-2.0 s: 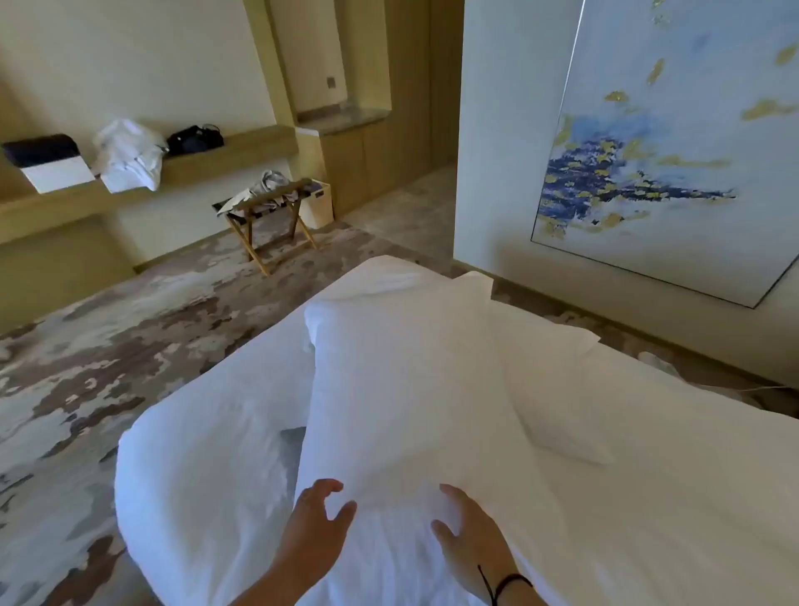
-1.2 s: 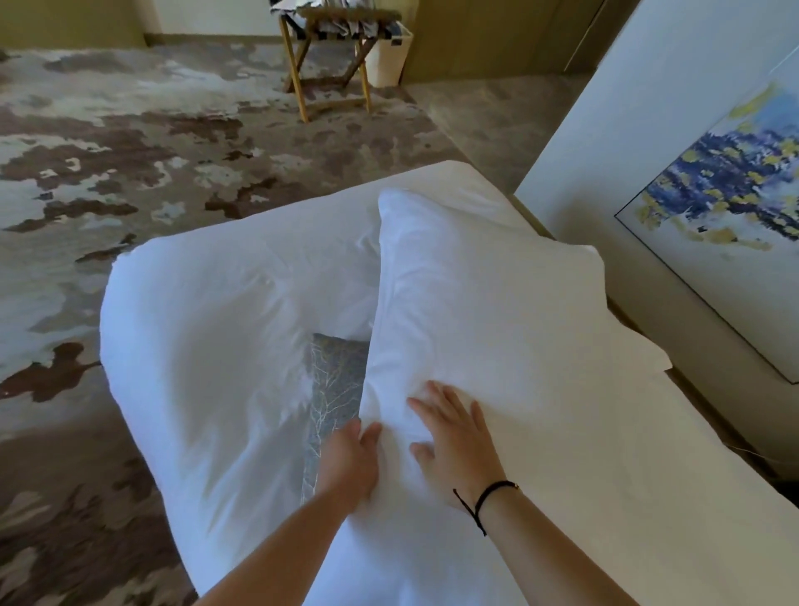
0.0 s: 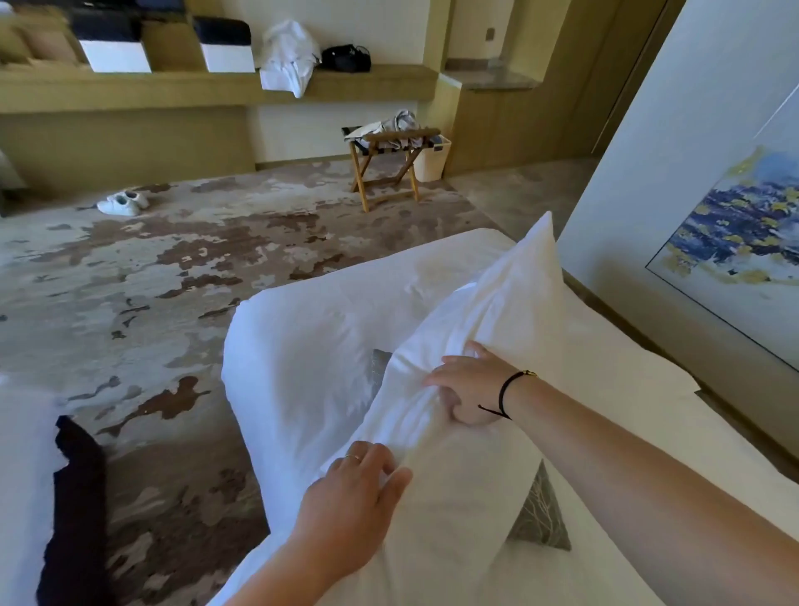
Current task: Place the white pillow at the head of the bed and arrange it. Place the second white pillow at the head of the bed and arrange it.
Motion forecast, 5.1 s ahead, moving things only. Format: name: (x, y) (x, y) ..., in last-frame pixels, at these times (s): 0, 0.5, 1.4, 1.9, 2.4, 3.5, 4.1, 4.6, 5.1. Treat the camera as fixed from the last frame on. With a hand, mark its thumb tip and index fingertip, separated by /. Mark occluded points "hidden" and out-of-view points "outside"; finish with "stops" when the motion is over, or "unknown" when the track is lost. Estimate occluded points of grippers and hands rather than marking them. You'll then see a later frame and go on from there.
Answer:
large white pillow: (437, 462) (437, 473) (512, 516) outside outside outside outside outside outside
left hand: (402, 468)/(390, 473) (389, 459)/(383, 469) (527, 454)/(504, 467) outside outside unknown
right hand: (458, 402)/(425, 389) (452, 390)/(444, 396) (690, 482)/(713, 503) outside outside unknown

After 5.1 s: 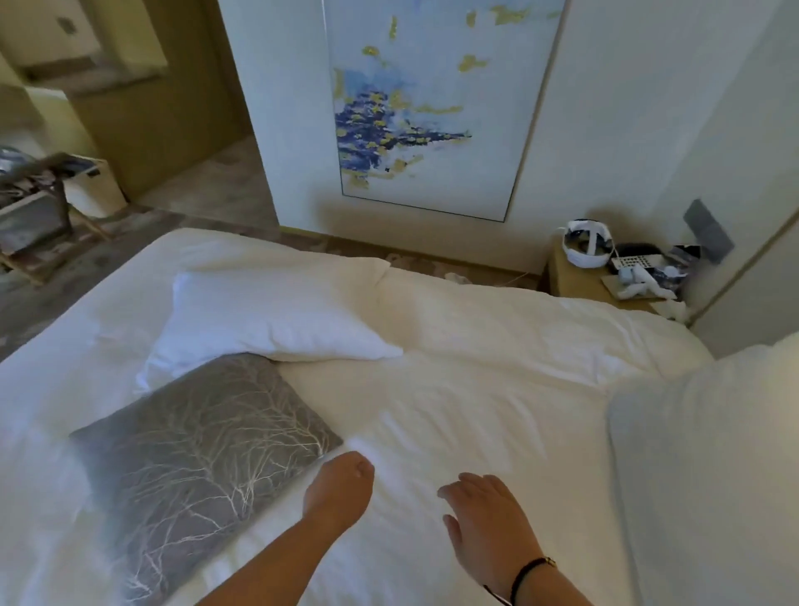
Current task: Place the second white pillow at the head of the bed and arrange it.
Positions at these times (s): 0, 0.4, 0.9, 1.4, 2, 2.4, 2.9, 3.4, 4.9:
smaller white pillow: (275, 312) (275, 312) (275, 312) (265, 313) (322, 349) (374, 413) (415, 470) (468, 463) (568, 479)
left hand: (362, 465)/(370, 476) (266, 436)/(269, 424) (299, 403)/(285, 387) (300, 407)/(290, 392) (294, 418)/(268, 386) (379, 508)/(378, 449) (445, 506)/(447, 485) (563, 453)/(540, 459) (697, 543)/(654, 545)
right hand: (447, 514)/(436, 492) (358, 462)/(347, 436) (356, 367)/(357, 336) (370, 349)/(369, 344) (346, 424)/(345, 423) (427, 497)/(442, 501) (606, 593)/(631, 604) (751, 427)/(741, 406) outside

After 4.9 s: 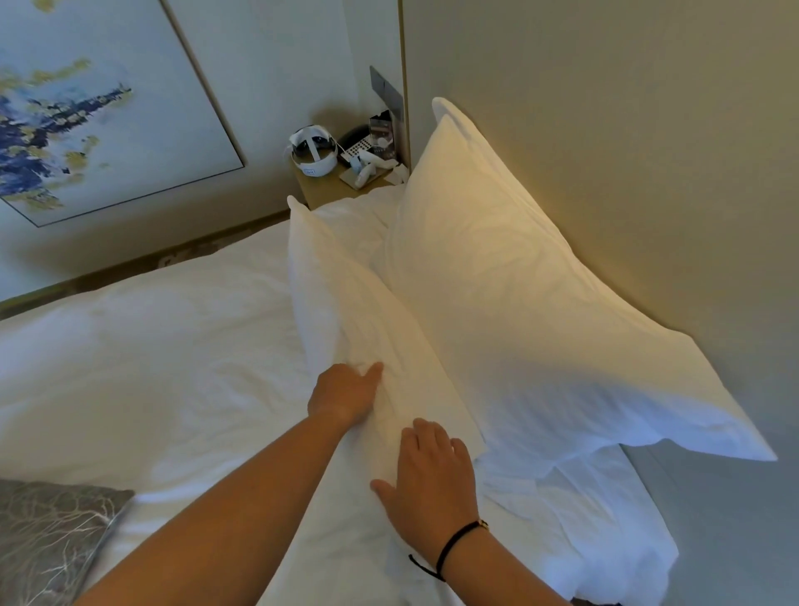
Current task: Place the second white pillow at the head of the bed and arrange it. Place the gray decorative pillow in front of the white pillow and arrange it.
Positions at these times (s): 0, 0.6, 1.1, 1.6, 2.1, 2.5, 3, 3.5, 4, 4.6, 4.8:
smaller white pillow: (368, 362) (363, 356) (390, 381) (410, 346) (410, 346) (410, 346) (410, 346) (410, 346) (410, 346) (394, 374) (397, 371)
gray pillow with branch pattern: (50, 537) (50, 537) (50, 537) (50, 537) (50, 537) outside outside outside (244, 385) (305, 353) (304, 357)
left hand: (378, 362)/(361, 383) (346, 326)/(342, 354) (396, 413)/(389, 389) (93, 603)/(101, 591) outside outside outside (55, 564)/outside (264, 487)/(260, 422) (357, 413)/(315, 382) (395, 414)/(359, 369)
right hand: (372, 470)/(405, 432) (392, 412)/(394, 424) (461, 410)/(461, 403) (197, 530)/(198, 493) outside/(59, 604) (19, 557)/(37, 510) (6, 552)/(17, 536) outside (326, 390)/(349, 388) (420, 448)/(421, 400) (426, 464)/(422, 416)

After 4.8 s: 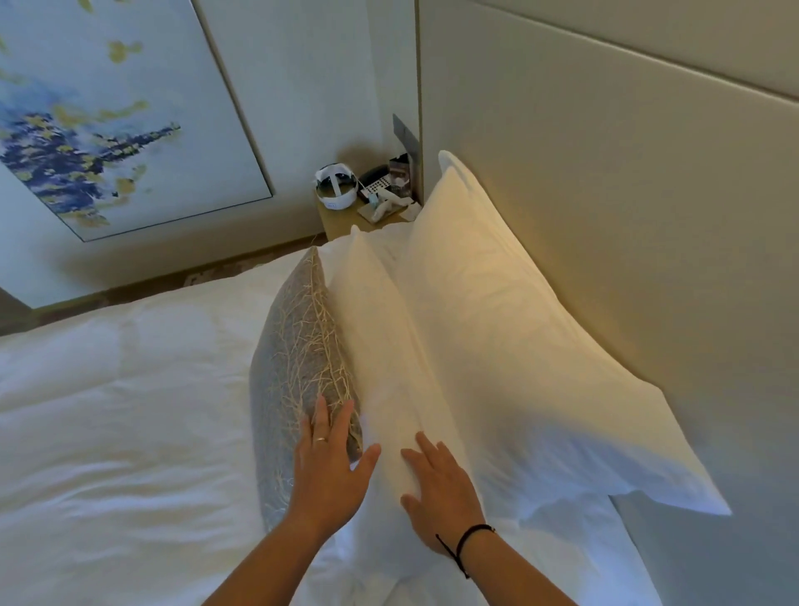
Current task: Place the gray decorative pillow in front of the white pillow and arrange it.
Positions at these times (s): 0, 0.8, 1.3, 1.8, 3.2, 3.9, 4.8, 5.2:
large white pillow: (518, 350) (518, 350) (510, 345) (500, 340) (498, 340) (518, 340) (491, 313) (470, 308)
smaller white pillow: (393, 400) (414, 370) stops
gray pillow with branch pattern: (300, 381) (407, 247) stops
left hand: (376, 440)/(348, 396) (490, 398)/(494, 375) (519, 339)/(542, 319) (506, 283)/(525, 270) (535, 291)/(542, 293) (564, 273)/(555, 278) (550, 245)/(551, 243) (506, 222)/(500, 221)
right hand: (404, 492)/(405, 445) (575, 405)/(591, 376) (581, 382)/(616, 364) (536, 332)/(564, 317) (581, 311)/(584, 316) (707, 417)/(686, 419) (549, 280)/(545, 279) (527, 259)/(512, 255)

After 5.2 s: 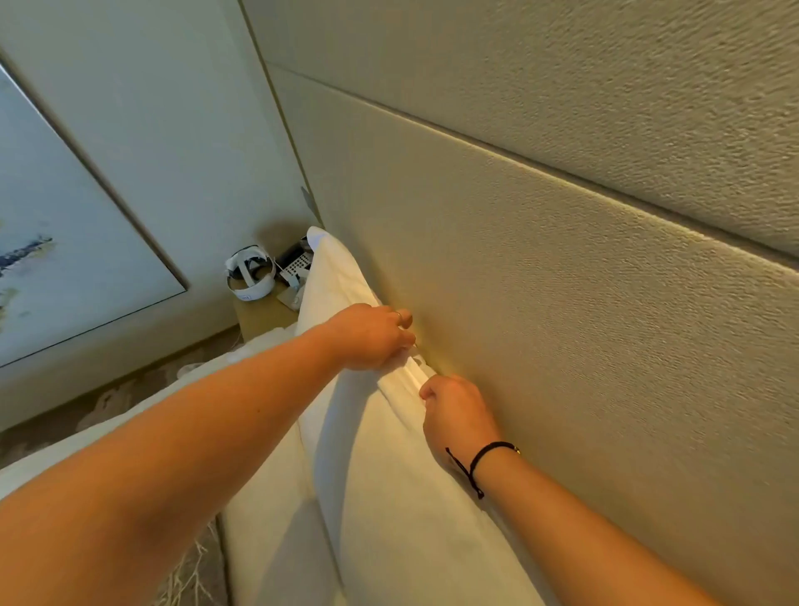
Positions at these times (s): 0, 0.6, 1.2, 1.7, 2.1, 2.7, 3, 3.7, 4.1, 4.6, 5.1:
large white pillow: (387, 469) (374, 438) (376, 430) (395, 454) (430, 474) (460, 521) (455, 506) (452, 497) stops
smaller white pillow: (275, 525) (275, 525) (275, 525) (275, 525) (275, 525) (275, 525) (275, 525) outside outside outside outside
left hand: (407, 351)/(403, 344) (324, 261)/(329, 249) (369, 281)/(374, 281) (403, 367)/(407, 362) (418, 308)/(414, 315) (489, 517)/(499, 461) (487, 548)/(487, 470) (286, 580)/(324, 553) (284, 552)/(283, 560) (255, 570)/(271, 561) outside
right hand: (443, 406)/(421, 402) (426, 375)/(404, 363) (439, 381)/(410, 363) (476, 460)/(456, 459) (538, 495)/(519, 492) outside/(582, 590) outside outside outside outside outside

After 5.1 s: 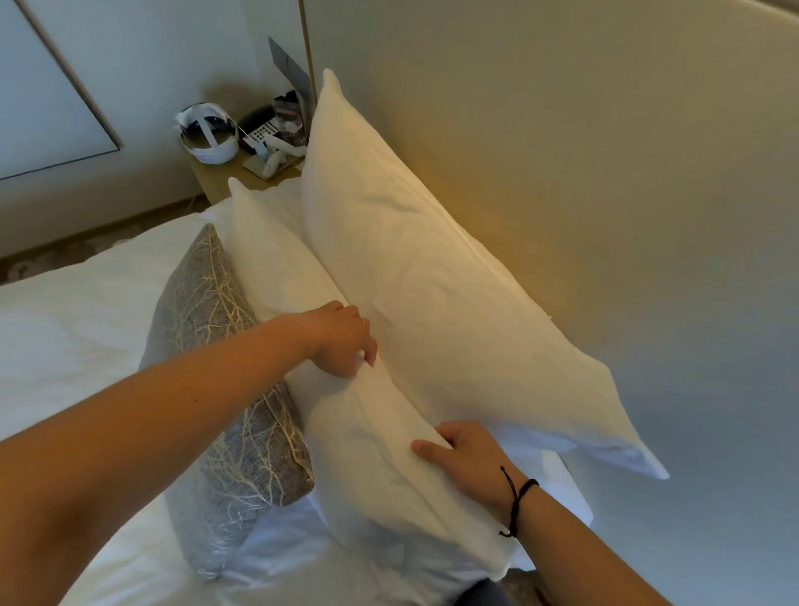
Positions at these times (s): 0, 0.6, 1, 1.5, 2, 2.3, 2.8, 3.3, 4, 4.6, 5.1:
smaller white pillow: (350, 400) (349, 397) (352, 394) (335, 371) (315, 359) (321, 350) (325, 348) (325, 352) (340, 387) (343, 405) (346, 408)
left hand: (361, 364)/(373, 363) (348, 315)/(322, 314) (371, 315)/(371, 322) (358, 304)/(361, 311) (309, 266)/(308, 269) (278, 214)/(280, 213) (305, 215)/(302, 209) (341, 285)/(325, 254) (388, 376)/(375, 366) (394, 409)/(392, 394) (392, 420)/(387, 393)
right hand: (410, 441)/(432, 460) (443, 436)/(473, 461) (451, 432)/(467, 458) (384, 375)/(382, 359) (349, 309)/(332, 308) (359, 307)/(338, 309) (362, 312)/(353, 313) (355, 328)/(349, 329) (375, 476)/(413, 447) (439, 520)/(474, 528) (491, 542)/(532, 562)

